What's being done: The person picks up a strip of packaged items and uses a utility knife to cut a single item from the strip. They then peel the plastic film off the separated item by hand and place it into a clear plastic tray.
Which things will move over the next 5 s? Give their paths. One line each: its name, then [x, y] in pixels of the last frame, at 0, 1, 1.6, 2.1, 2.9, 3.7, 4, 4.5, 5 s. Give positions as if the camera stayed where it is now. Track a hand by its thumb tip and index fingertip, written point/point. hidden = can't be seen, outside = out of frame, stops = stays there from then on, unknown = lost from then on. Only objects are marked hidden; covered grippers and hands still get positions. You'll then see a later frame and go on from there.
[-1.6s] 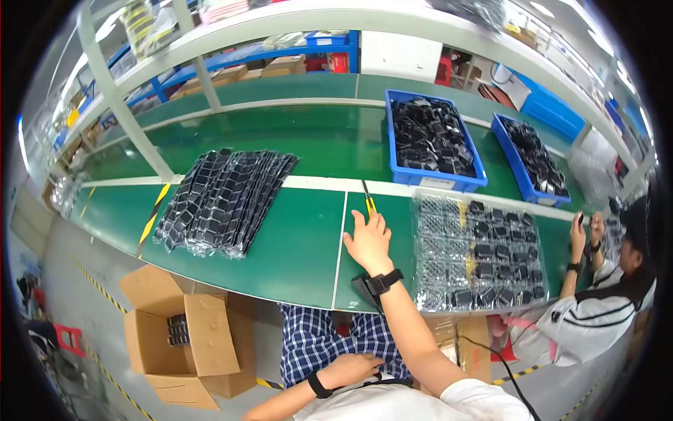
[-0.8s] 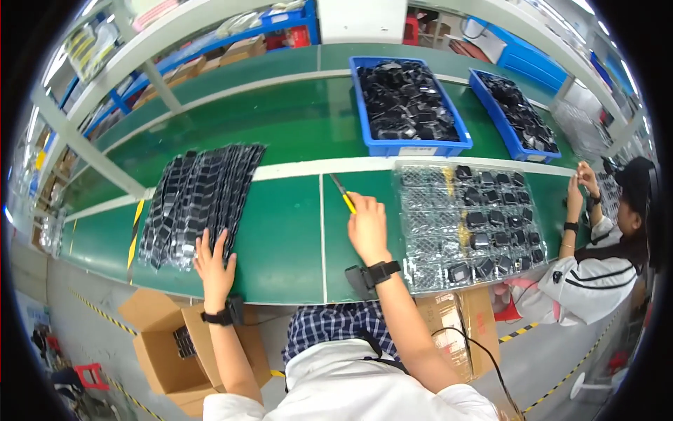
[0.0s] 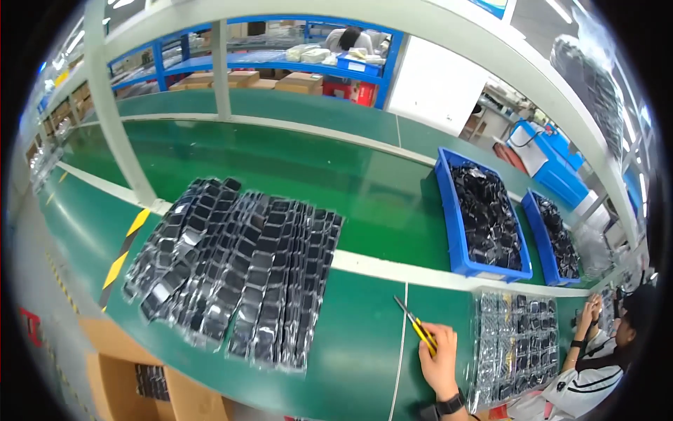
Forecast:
yellow utility knife: [419, 328] [398, 300] [375, 293] [386, 296] [391, 298] [403, 312] stops
left hand: [283, 382]/[281, 379] [297, 379]/[300, 373] outside/[345, 416] [290, 337]/[294, 320] [241, 300]/[254, 290] [274, 339]/[302, 346] [160, 371]/[149, 381] [140, 366]/outside [297, 390]/[289, 388]
right hand: [427, 344]/[427, 327] [411, 312]/[409, 299] [385, 303]/[381, 290] [397, 302]/[393, 287] [400, 303]/[401, 283] [325, 409]/[323, 384] outside/[320, 402] outside/[306, 420] [456, 365]/[439, 362]

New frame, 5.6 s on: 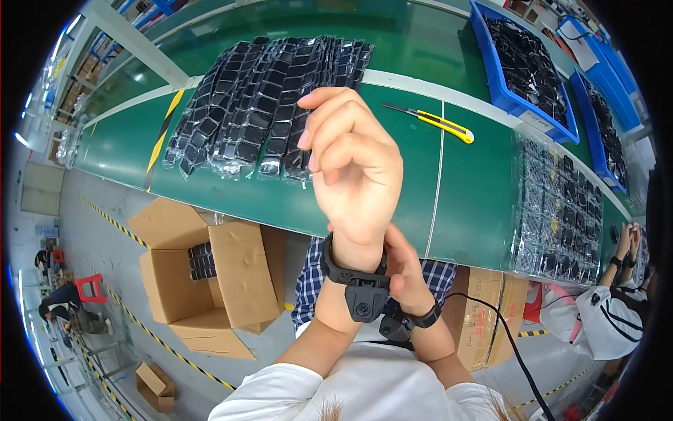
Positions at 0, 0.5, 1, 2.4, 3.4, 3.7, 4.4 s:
left hand: [307, 116]/[295, 109] [306, 99]/[346, 96] [277, 96]/[287, 95] [177, 151]/[194, 134] [228, 110]/[233, 136] [265, 100]/[270, 121] [385, 109]/[416, 132]
right hand: [383, 287]/[363, 215] [377, 266]/[350, 224] [382, 233]/[354, 216] [359, 314]/[360, 319] [353, 297]/[378, 270] [329, 310]/[358, 224] [351, 302]/[379, 232]

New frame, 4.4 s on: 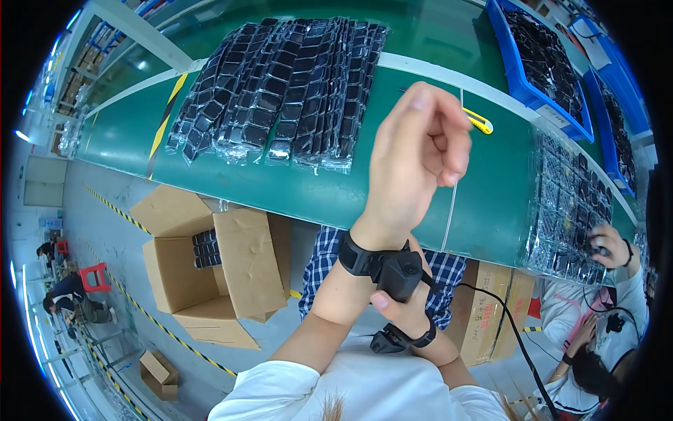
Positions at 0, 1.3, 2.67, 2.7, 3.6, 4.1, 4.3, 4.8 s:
yellow utility knife: [471, 117] [471, 117] [471, 117] [471, 117] [451, 114] stops
left hand: [416, 90]/[450, 118] [306, 103]/[293, 116] [217, 155]/[218, 171] [212, 156]/[213, 173] [348, 140]/[350, 108] [337, 127]/[339, 110] [285, 145]/[311, 150] [352, 251]/[362, 248]
right hand: [367, 299]/[396, 223] [366, 320]/[389, 260] [336, 247]/[325, 238] [338, 244]/[326, 235] [475, 128]/[473, 114] unknown

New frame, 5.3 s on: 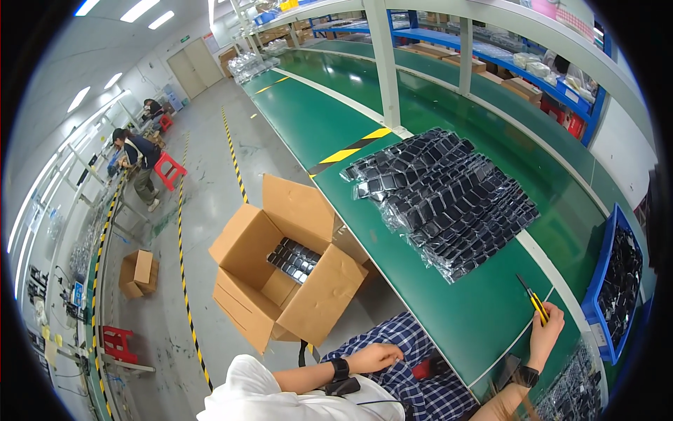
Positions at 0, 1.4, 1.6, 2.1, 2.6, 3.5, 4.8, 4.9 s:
yellow utility knife: [535, 301] [536, 295] [539, 294] [545, 301] [546, 303] [554, 318] stops
strip of packaged black items: hidden hidden hidden [521, 248] [526, 247] [540, 229] stops
strip of packaged black items: hidden hidden hidden [523, 237] [524, 237] [540, 232] stops
strip of packaged black items: hidden hidden hidden [521, 233] [519, 231] [538, 232] stops
left hand: [395, 355]/[401, 355] [428, 266]/[452, 250] [448, 266]/[467, 254] [490, 276]/[495, 265] [492, 301]/[516, 275] [584, 260]/[583, 258] [558, 281]/[561, 279] [551, 276]/[552, 280]
right hand: [539, 315]/[545, 305] [529, 306]/[537, 298] [534, 307]/[541, 299] [540, 314]/[548, 307] [540, 318]/[548, 311] [496, 306]/[499, 294] [482, 300]/[480, 288] [483, 304]/[483, 290]

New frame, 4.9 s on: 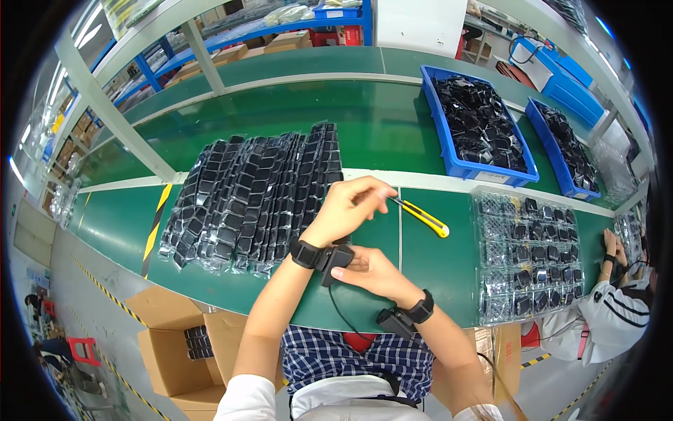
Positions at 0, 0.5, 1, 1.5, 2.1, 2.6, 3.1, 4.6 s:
yellow utility knife: [422, 216] [407, 207] [422, 199] [413, 202] [396, 200] [413, 198] [396, 226] [393, 227]
strip of packaged black items: [332, 160] [332, 180] [360, 189] [371, 194] [371, 194] [371, 194] [370, 191] [371, 184]
strip of packaged black items: [324, 168] [319, 170] [342, 178] [340, 176] stops
strip of packaged black items: [314, 175] [308, 171] [329, 178] [326, 177] stops
left hand: [381, 189]/[388, 189] [334, 199]/[340, 187] [346, 216]/[364, 202] [350, 218]/[355, 190] [347, 222]/[354, 193] [358, 228]/[357, 196] [360, 259]/[363, 238] [373, 230]/[371, 223]
right hand: [337, 267]/[329, 254] [420, 213]/[425, 196] [432, 214]/[433, 201] [422, 215]/[423, 205] [405, 211]/[403, 201] [423, 211]/[424, 197] [410, 232]/[404, 219] [400, 232]/[391, 224]

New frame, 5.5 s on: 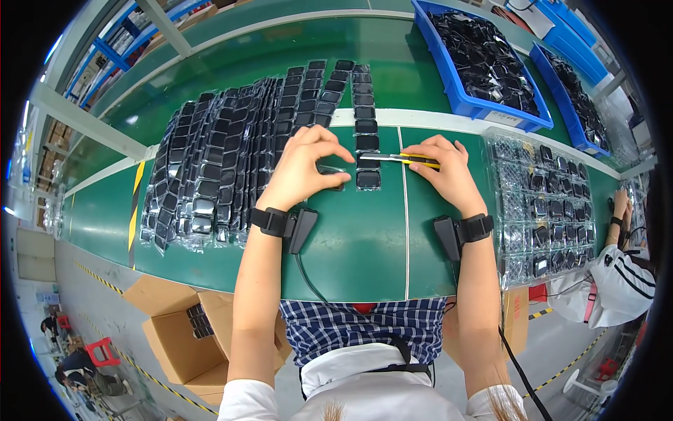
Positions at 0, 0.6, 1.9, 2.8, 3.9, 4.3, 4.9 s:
yellow utility knife: [405, 159] [400, 168] [415, 180] [401, 160] [394, 169] [392, 171] [394, 157]
single black item in film: [368, 180] [371, 173] hidden [338, 175] hidden hidden hidden
single black item in film: hidden hidden hidden [373, 174] [375, 173] [362, 174] [323, 182]
left hand: [344, 180]/[348, 161] [365, 173]/[363, 164] [365, 169]/[363, 163] [356, 182]/[356, 167] [366, 169]/[364, 163] [353, 170]/[353, 162] [312, 172]/[313, 161]
right hand: [415, 166]/[408, 154] [406, 174]/[397, 163] [425, 184]/[415, 175] [411, 168]/[404, 153] [395, 177]/[392, 168] [389, 180]/[384, 171] [397, 166]/[392, 155]

